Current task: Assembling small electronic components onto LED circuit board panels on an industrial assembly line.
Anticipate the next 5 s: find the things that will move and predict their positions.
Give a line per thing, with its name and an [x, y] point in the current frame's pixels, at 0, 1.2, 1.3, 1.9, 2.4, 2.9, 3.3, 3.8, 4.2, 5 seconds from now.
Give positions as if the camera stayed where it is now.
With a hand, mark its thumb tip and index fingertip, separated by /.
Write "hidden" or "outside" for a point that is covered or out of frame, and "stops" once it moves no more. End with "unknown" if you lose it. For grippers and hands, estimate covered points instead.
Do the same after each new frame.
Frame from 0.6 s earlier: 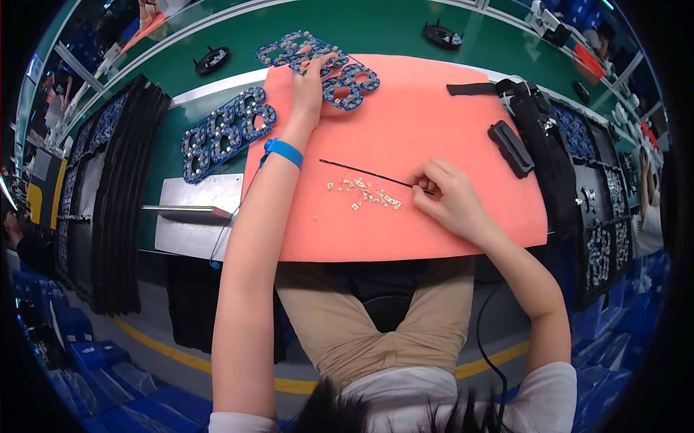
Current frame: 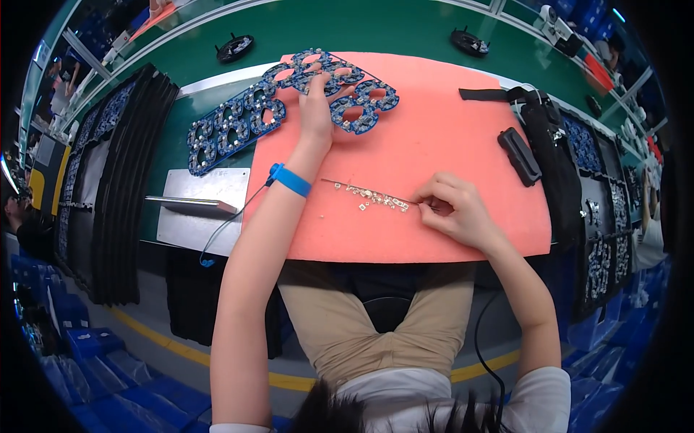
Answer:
thin dark strip: [369, 192] [356, 214] [354, 221] [347, 229] [346, 246] [345, 252] [344, 256] [345, 259] [345, 263] hidden
pile of small pale scraps: [374, 199] [364, 222] [363, 226] [359, 240] [360, 251] [359, 257] [360, 260] [357, 262] [355, 266] hidden
left hand: [319, 73]/[321, 61] [331, 69]/[327, 58] [332, 69]/[330, 60] [335, 70]/[334, 61] [335, 69]/[332, 59] [335, 69]/[333, 59] [336, 70]/[333, 59] [337, 70]/[342, 70] [337, 70]/[338, 66] [337, 70]/[333, 59]
right hand: [426, 207]/[420, 200] [420, 228]/[409, 220] [419, 232]/[408, 225] [414, 241]/[402, 234] [415, 252]/[402, 245] [412, 257]/[402, 250] [413, 260]/[401, 253] [414, 264]/[402, 257] [414, 266]/[403, 259] [414, 278]/[404, 271]

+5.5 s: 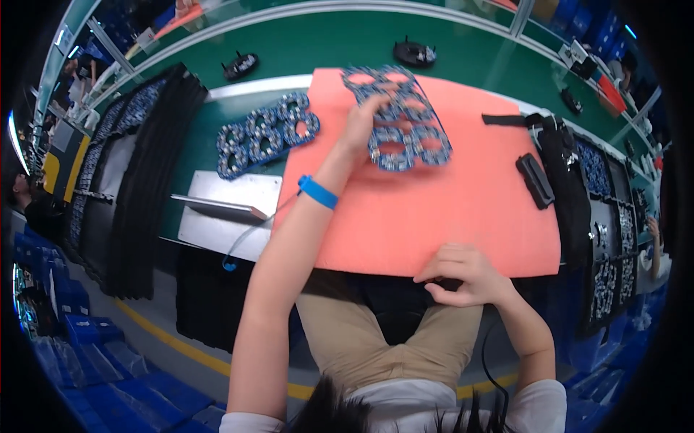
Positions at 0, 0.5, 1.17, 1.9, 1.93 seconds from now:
blue circuit board panel: [398, 117] [423, 157] [350, 261] [207, 162] [207, 163]
left hand: [383, 95]/[395, 88] [412, 127]/[425, 146] [243, 200]/[324, 217] [183, 155]/[165, 162] [184, 155]/[166, 163]
right hand: [434, 282]/[429, 273] [441, 261]/[450, 223] [416, 190]/[402, 185] [238, 168]/[252, 146] [238, 169]/[253, 146]

